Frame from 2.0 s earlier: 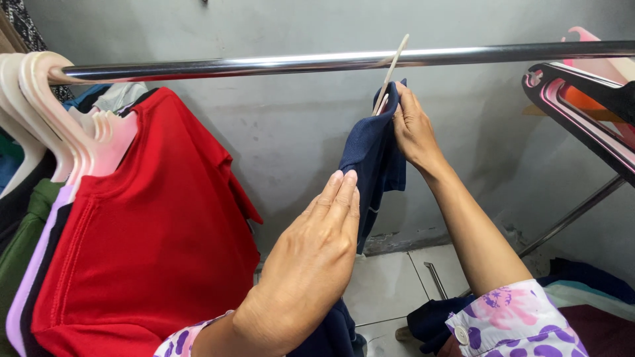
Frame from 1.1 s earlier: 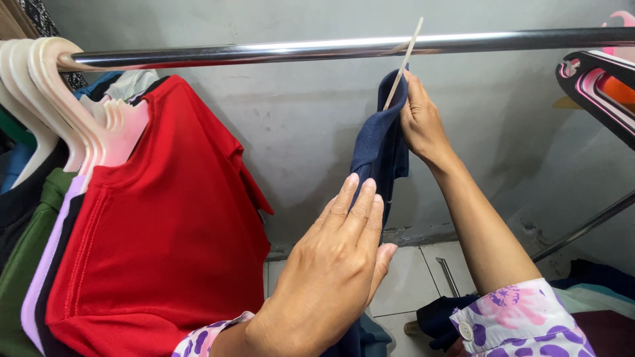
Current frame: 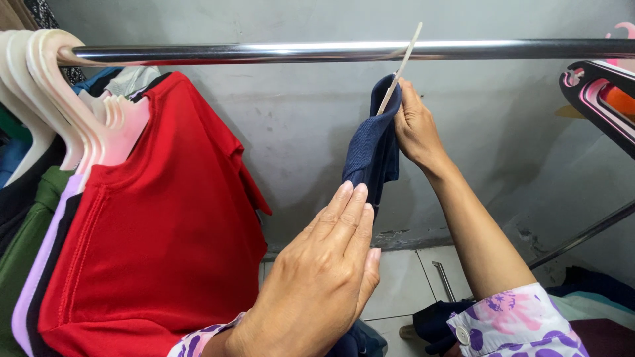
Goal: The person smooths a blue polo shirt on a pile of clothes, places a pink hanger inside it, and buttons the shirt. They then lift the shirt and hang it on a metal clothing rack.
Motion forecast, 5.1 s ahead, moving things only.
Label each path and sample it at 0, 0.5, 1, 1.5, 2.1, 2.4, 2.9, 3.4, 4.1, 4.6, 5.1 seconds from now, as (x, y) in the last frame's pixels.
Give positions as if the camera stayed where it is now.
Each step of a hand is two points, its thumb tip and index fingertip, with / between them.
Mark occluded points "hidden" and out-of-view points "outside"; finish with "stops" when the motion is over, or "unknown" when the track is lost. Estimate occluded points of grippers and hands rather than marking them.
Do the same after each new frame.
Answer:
blue polo shirt on a pale pink hanger: (371, 161) (363, 162) (358, 163) (355, 164) (348, 165) (346, 166) (342, 167) (338, 168) (334, 168) (331, 169) (328, 170)
left hand: (376, 257)/(367, 208) (367, 256)/(359, 211) (360, 260)/(355, 212) (355, 263)/(350, 213) (349, 263)/(343, 214) (348, 263)/(341, 213) (343, 266)/(337, 217) (342, 268)/(336, 220) (339, 270)/(331, 221) stops
right hand: (391, 96)/(388, 79) (385, 96)/(381, 78) (380, 96)/(376, 75) (376, 97)/(372, 76) (369, 99)/(364, 78) (367, 99)/(363, 76) (364, 98)/(359, 77) (360, 98)/(355, 78) (356, 101)/(351, 77) (353, 97)/(346, 80) (350, 95)/(342, 77)

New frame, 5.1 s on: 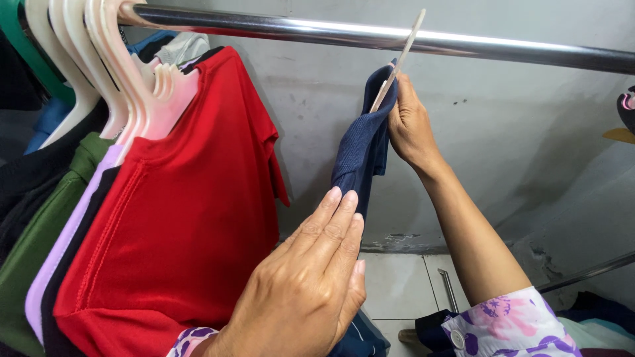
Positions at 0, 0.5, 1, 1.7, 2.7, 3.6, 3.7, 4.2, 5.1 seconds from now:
blue polo shirt on a pale pink hanger: (358, 165) (354, 165) (351, 166) (349, 167) (346, 167) (339, 166) (338, 166) (335, 167) (333, 167)
left hand: (360, 271)/(358, 219) (357, 271)/(354, 219) (354, 270)/(351, 220) (351, 273)/(347, 221) (345, 271)/(342, 221) (339, 272)/(334, 220) (339, 272)/(334, 220) (335, 272)/(333, 221) (333, 274)/(329, 220)
right hand: (388, 90)/(382, 70) (384, 90)/(377, 72) (381, 91)/(373, 76) (379, 91)/(374, 70) (375, 88)/(369, 68) (370, 85)/(363, 63) (369, 85)/(363, 64) (368, 86)/(362, 61) (363, 84)/(359, 60)

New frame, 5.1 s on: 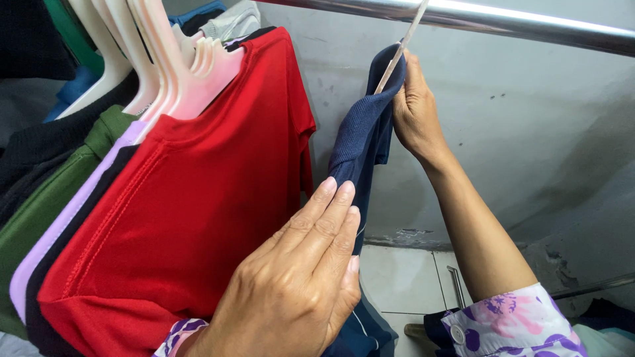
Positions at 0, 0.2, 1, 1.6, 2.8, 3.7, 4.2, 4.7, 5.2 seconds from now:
blue polo shirt on a pale pink hanger: (356, 159) (355, 158) (353, 161) (350, 165) (347, 167) (346, 175) (346, 179) (336, 187) (325, 191)
left hand: (354, 270)/(354, 213) (353, 269)/(354, 213) (350, 269)/(351, 213) (350, 269)/(350, 215) (344, 275)/(344, 216) (341, 274)/(339, 217) (335, 269)/(336, 216) (287, 248)/(301, 194) (253, 254)/(272, 200)
right hand: (392, 74)/(389, 48) (392, 73)/(389, 46) (388, 71)/(384, 46) (385, 73)/(381, 48) (379, 71)/(377, 42) (376, 72)/(372, 42) (374, 70)/(370, 40) (382, 68)/(378, 42) (380, 69)/(373, 47)

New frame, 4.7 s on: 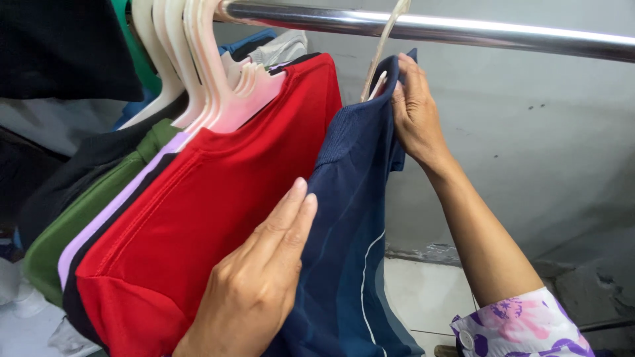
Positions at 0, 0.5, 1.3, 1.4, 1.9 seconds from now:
blue polo shirt on a pale pink hanger: (347, 196) (336, 200) (345, 195) (348, 190) (351, 163)
left hand: (298, 252)/(310, 201) (266, 256)/(283, 206) (309, 295)/(329, 242) (328, 297)/(345, 247) (358, 262)/(359, 221)
right hand: (394, 84)/(389, 60) (392, 86)/(384, 65) (377, 93)/(375, 65) (377, 94)/(374, 67) (378, 96)/(374, 72)

